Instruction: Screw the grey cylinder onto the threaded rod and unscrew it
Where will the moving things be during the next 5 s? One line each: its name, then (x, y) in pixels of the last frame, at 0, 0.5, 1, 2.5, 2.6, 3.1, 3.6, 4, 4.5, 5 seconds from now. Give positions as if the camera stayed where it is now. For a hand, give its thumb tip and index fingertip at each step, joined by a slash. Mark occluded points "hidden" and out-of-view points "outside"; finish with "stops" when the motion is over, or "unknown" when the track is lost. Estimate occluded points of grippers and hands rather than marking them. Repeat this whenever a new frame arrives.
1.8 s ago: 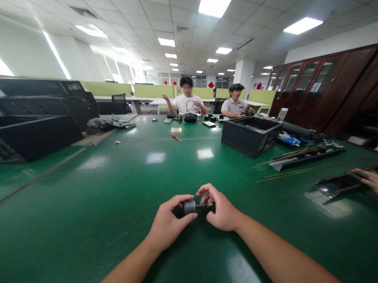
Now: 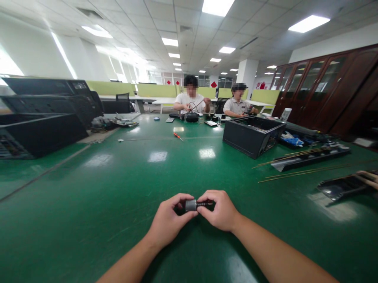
grey cylinder on a dark threaded rod: (193, 205) (193, 205) (192, 205) (192, 203) (192, 203) (191, 202) (189, 201) (188, 200) stops
left hand: (194, 211)/(193, 201) (194, 212)/(193, 201) (193, 212)/(193, 201) (194, 210)/(192, 199) (195, 210)/(192, 198) (193, 208)/(190, 197) (193, 207)/(189, 195) stops
right hand: (199, 210)/(196, 206) (200, 210)/(198, 208) (200, 209)/(199, 208) (202, 207)/(200, 206) (202, 206)/(200, 205) (202, 205)/(201, 204) (203, 203)/(202, 204) (204, 202)/(203, 203) stops

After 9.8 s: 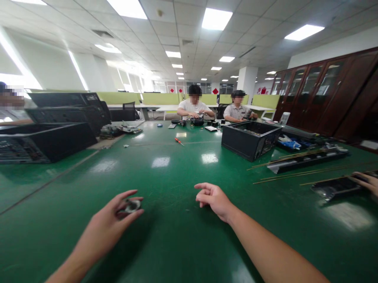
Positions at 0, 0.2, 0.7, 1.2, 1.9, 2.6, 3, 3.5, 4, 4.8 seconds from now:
grey cylinder on a dark threaded rod: (132, 206) (182, 197) (186, 204) (187, 206) (187, 207) (187, 207) (187, 207) (186, 207) stops
left hand: (143, 208)/(137, 194) (188, 204)/(185, 195) (188, 211)/(190, 200) (189, 213)/(189, 197) (189, 214)/(189, 202) (189, 214)/(189, 203) (188, 213)/(189, 204) (188, 213)/(188, 202) (188, 213)/(188, 201) (187, 209)/(188, 201)
right hand: (196, 198)/(195, 189) (201, 201)/(200, 186) (196, 208)/(191, 201) (194, 210)/(191, 206) (194, 210)/(191, 208) (194, 211)/(191, 208) (194, 210)/(192, 209) stops

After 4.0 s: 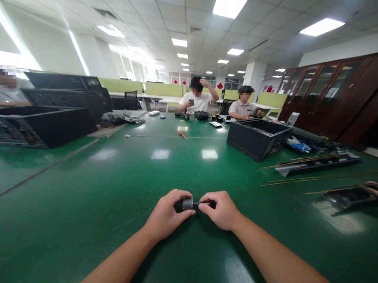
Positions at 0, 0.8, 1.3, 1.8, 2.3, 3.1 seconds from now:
left hand: (192, 211)/(193, 199) (192, 207)/(193, 199) (191, 207)/(191, 197) (190, 206)/(190, 197) (190, 205)/(190, 195) (188, 204)/(188, 194)

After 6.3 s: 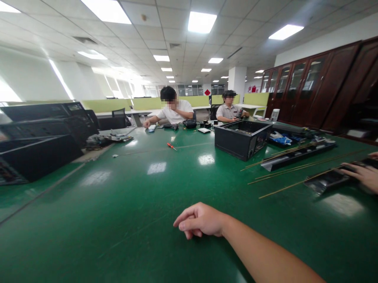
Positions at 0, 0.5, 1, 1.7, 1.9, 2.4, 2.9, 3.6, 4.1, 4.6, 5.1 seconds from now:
right hand: (178, 230)/(173, 230) (178, 230)/(174, 229) (183, 220)/(180, 216) (195, 207)/(190, 197) (196, 211)/(190, 200) (191, 205)/(189, 205) (191, 207)/(189, 207) stops

